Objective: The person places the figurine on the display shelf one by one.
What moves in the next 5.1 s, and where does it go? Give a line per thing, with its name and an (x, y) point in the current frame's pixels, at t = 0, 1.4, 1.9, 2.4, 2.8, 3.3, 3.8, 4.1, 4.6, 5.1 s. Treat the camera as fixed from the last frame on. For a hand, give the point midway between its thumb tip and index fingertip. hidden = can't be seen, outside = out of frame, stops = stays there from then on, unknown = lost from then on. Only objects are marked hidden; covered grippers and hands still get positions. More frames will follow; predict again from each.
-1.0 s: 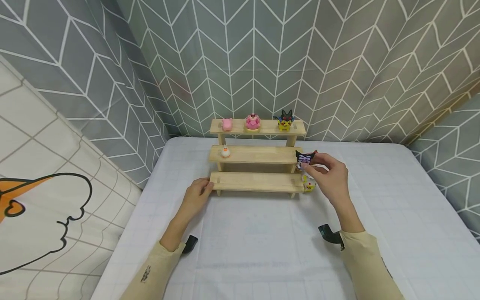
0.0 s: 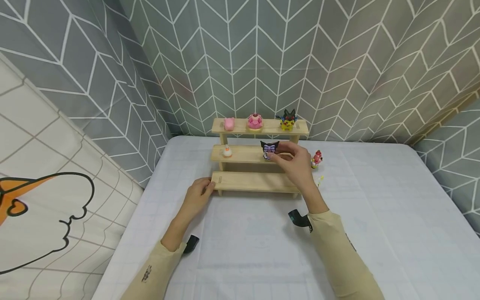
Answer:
black and purple Kuromi figurine: (269, 150) (256, 147) stops
yellow Pikachu figurine with white hood: (312, 184) (312, 184) (312, 184) (312, 184) (312, 184) (312, 184) (312, 183) (312, 182) (316, 180) (320, 176)
right hand: (270, 149) (261, 147) (278, 150) (300, 152) (323, 159) (324, 170) (315, 181) (314, 186) (318, 184) (322, 180)

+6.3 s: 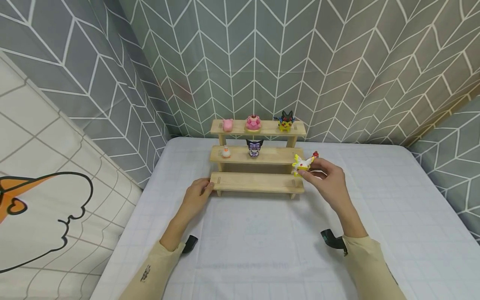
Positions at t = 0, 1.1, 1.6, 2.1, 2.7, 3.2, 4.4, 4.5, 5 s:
yellow Pikachu figurine with white hood: (301, 166) (288, 150) stops
right hand: (303, 168) (290, 151) (288, 150) (298, 150) (322, 154) (326, 158) (316, 164) stops

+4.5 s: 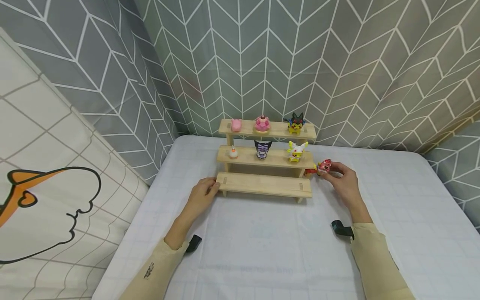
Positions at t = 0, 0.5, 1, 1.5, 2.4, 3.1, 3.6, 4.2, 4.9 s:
pink bear figurine with white base: (324, 167) (328, 169) (337, 171) (324, 171) (290, 179) (266, 176) (251, 173) (240, 175) (238, 176)
right hand: (325, 168) (329, 169) (338, 171) (323, 172) (289, 181) (263, 177) (248, 176) (236, 177) (234, 178)

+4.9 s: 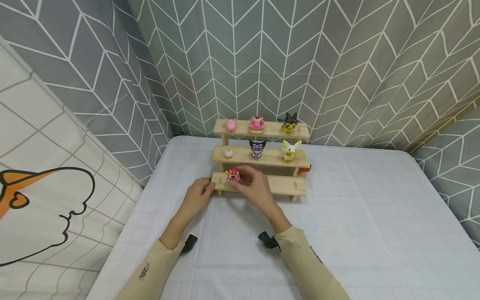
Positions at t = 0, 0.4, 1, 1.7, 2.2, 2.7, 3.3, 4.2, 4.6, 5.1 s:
right hand: (230, 177) (233, 179) (253, 180) (283, 179) (301, 175) (314, 168) (312, 166) (308, 169) stops

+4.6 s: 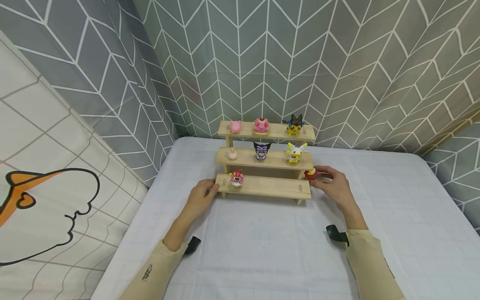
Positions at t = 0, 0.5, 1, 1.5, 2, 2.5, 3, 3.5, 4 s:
green alien figurine in red cup: (311, 174) (314, 175) (321, 179) (317, 181) (300, 183) (289, 182) (280, 182) stops
right hand: (313, 175) (314, 175) (322, 180) (319, 182) (301, 185) (289, 184) (280, 184) stops

